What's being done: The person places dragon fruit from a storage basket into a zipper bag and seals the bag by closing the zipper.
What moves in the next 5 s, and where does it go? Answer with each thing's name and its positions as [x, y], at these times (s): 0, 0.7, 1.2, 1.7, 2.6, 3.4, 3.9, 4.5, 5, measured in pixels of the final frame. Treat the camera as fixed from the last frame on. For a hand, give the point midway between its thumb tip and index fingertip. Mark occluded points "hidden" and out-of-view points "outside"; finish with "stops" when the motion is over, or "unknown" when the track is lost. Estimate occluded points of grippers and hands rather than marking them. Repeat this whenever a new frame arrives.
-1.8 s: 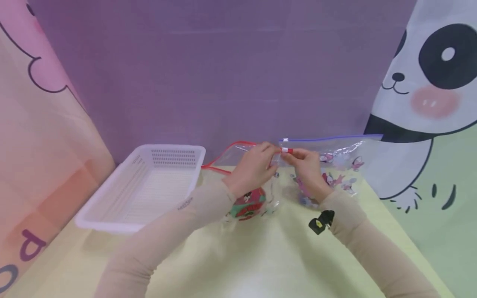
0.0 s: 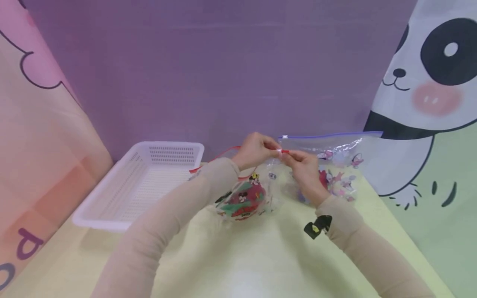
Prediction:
left hand: [283, 153] [277, 156] [280, 154] [274, 156] [261, 158] [252, 155] [240, 157] [230, 158] [223, 156]
right hand: [282, 153] [284, 155] [282, 153] [282, 153] [284, 154] [289, 151] [294, 153] [296, 153] [298, 154]

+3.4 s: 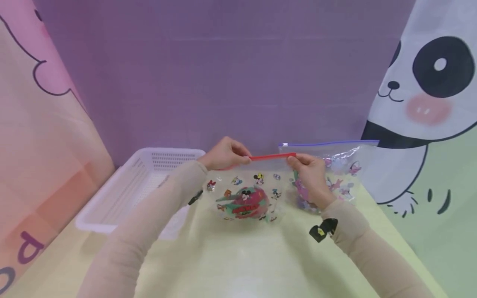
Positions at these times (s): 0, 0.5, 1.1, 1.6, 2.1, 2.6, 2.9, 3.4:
clear red-zipper bag with dragon fruit: [247, 188] [247, 188] [249, 188] [250, 188] [251, 190] [251, 188] [250, 186] [250, 171]
left hand: [253, 161] [241, 162] [231, 163] [225, 161] [221, 162] [213, 161] [210, 160] [210, 136]
right hand: [289, 157] [293, 159] [295, 159] [297, 160] [299, 161] [297, 159] [296, 157] [294, 142]

